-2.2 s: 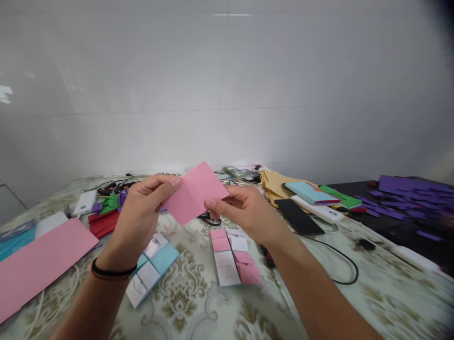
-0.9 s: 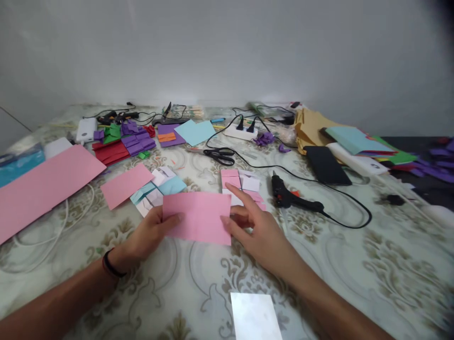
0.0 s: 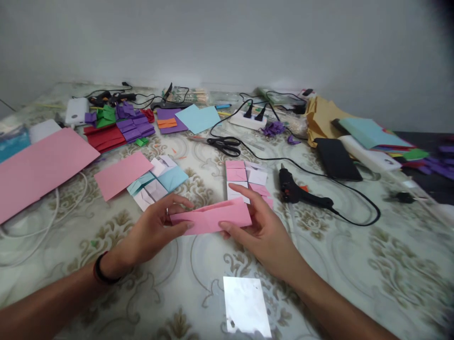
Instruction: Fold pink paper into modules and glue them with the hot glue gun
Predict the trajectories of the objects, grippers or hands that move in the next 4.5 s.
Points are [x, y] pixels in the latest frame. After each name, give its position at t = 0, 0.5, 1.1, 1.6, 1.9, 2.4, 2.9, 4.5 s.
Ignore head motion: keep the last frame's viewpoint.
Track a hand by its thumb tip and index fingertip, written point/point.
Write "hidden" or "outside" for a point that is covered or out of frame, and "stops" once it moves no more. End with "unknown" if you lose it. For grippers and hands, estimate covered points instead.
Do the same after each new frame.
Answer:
small pink paper sheet: [211, 218] [204, 244] [217, 288] [194, 221] [196, 220] [207, 225] [204, 235] [195, 232]
left hand: [196, 224]/[194, 212] [205, 242]/[206, 250] [204, 245]/[204, 254] [177, 195]/[175, 202] [182, 200]/[179, 205] [180, 202]/[190, 198] [191, 218]/[193, 207] [193, 215]/[194, 226]
right hand: [220, 220]/[222, 192] [210, 229]/[216, 238] [213, 261]/[214, 266] [238, 230]/[237, 232] [226, 222]/[227, 213] [213, 239]/[208, 218] [218, 224]/[233, 248] [224, 232]/[209, 202]

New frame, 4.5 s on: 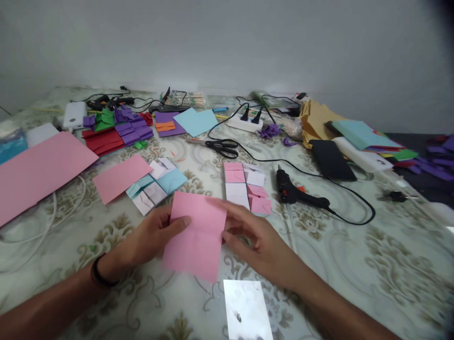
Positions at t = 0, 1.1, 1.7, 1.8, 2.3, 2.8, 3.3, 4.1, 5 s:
small pink paper sheet: [195, 235] [207, 204] [214, 217] [213, 214] [212, 207] [208, 213] [266, 88] [240, 133] [246, 84]
left hand: [193, 218]/[194, 229] [184, 226]/[188, 217] [198, 248]/[203, 228] [197, 241]/[205, 231] [189, 223]/[177, 216] [193, 230]/[187, 209] [255, 170]/[214, 187] [264, 104]/[253, 111] [262, 80]/[246, 120]
right hand: [224, 235]/[208, 205] [230, 237]/[225, 216] [228, 263]/[214, 233] [232, 249]/[215, 233] [226, 222]/[218, 238] [221, 224]/[233, 218] unknown

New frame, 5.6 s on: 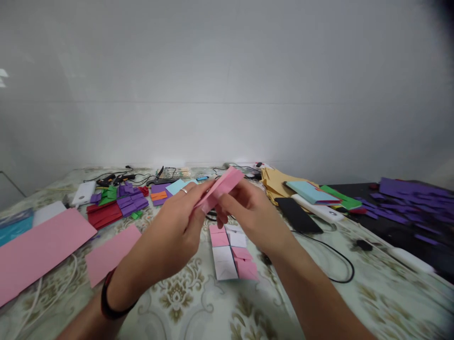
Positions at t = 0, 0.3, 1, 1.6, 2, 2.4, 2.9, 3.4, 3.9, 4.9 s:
small pink paper sheet: [219, 190] [217, 194] [212, 191] [197, 177] [203, 183] [209, 182] [214, 184] [215, 186] [215, 186] [211, 185]
left hand: [209, 202]/[228, 191] [207, 203]/[222, 189] [208, 199]/[210, 185] [204, 182]/[200, 177] [196, 180]/[185, 174] [199, 181]/[192, 180] [209, 187]/[195, 192] [206, 190]/[208, 185] [206, 189]/[209, 183] [202, 187]/[207, 181]
right hand: [210, 190]/[213, 195] [219, 185]/[223, 197] [226, 178]/[229, 192] [222, 180]/[221, 189] [221, 184]/[224, 194] [220, 186]/[220, 181] [218, 186]/[224, 204] [222, 184]/[223, 192] [224, 180]/[221, 192] [240, 169]/[231, 198]

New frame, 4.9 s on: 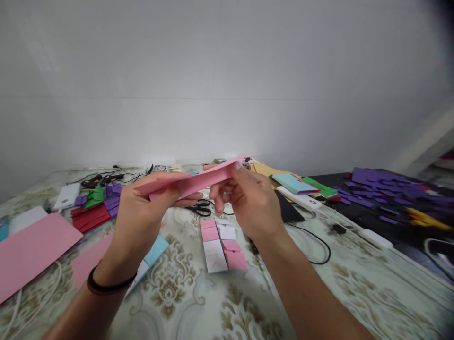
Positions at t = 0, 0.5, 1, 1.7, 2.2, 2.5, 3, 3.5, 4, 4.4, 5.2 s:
small pink paper sheet: [195, 180] [199, 176] [198, 181] [197, 176] [214, 183] [218, 190] [191, 207] [188, 226] [189, 225] [189, 230] [191, 226]
left hand: [187, 183]/[191, 177] [190, 183]/[195, 178] [188, 185]/[195, 179] [195, 183]/[200, 176] [194, 198]/[206, 184] [185, 198]/[202, 204] [200, 207]/[202, 188] [184, 214]/[196, 212] [178, 202]/[189, 204] [179, 204]/[189, 207] [179, 195]/[181, 200]
right hand: [222, 163]/[215, 192] [209, 170]/[218, 195] [228, 160]/[222, 189] [215, 168]/[220, 193] [226, 168]/[228, 190] [224, 179]/[226, 196] [194, 199]/[200, 219] [192, 208]/[194, 216] [194, 200]/[195, 211] [193, 198]/[189, 206] [188, 198]/[192, 208]

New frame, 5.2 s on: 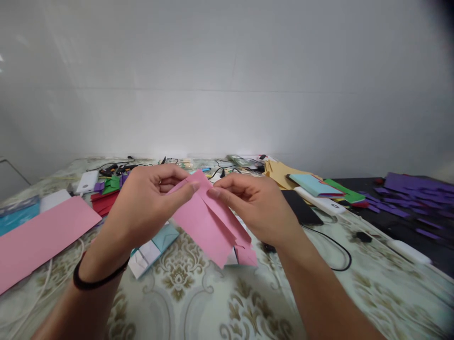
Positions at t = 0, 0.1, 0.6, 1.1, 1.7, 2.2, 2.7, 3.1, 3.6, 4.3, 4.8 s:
small pink paper sheet: [209, 217] [209, 218] [206, 208] [188, 209] [200, 209] [200, 209] [198, 209] [204, 219] [187, 203] [196, 209] [210, 212]
left hand: [198, 186]/[199, 191] [199, 189]/[200, 192] [197, 184]/[196, 186] [182, 179]/[180, 181] [196, 191]/[196, 197] [193, 188]/[193, 191] [196, 189]/[199, 195] [201, 197]/[208, 202] [187, 185]/[186, 189] [196, 189]/[199, 192] [209, 193]/[212, 197]
right hand: [206, 189]/[209, 200] [206, 191]/[208, 200] [211, 194]/[216, 204] [211, 202]/[216, 213] [214, 194]/[216, 201] [218, 188]/[214, 197] [216, 194]/[215, 200] [212, 199]/[213, 206] [237, 176]/[239, 181] [237, 198]/[236, 200] [221, 194]/[219, 200]

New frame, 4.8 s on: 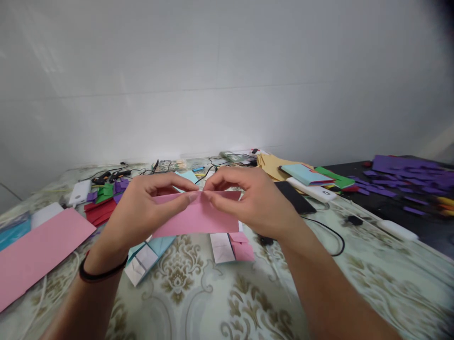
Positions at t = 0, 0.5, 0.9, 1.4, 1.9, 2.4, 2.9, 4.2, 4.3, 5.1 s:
small pink paper sheet: [197, 212] [204, 237] [213, 298] [196, 308] [188, 297] [184, 284] [154, 229] [154, 211] [150, 215] [162, 219]
left hand: [195, 193]/[199, 197] [185, 211]/[186, 216] [166, 268]/[163, 273] [171, 288]/[178, 284] [169, 293]/[169, 263] [178, 273]/[184, 271] [157, 231]/[164, 226] [175, 211]/[177, 219] [177, 218]/[179, 222] [180, 216]/[181, 224]
right hand: [207, 193]/[205, 199] [218, 215]/[218, 222] [217, 273]/[221, 278] [205, 285]/[203, 288] [199, 296]/[194, 271] [189, 274]/[189, 280] [170, 227]/[171, 231] [190, 215]/[195, 225] [190, 221]/[195, 231] [183, 231]/[205, 249]

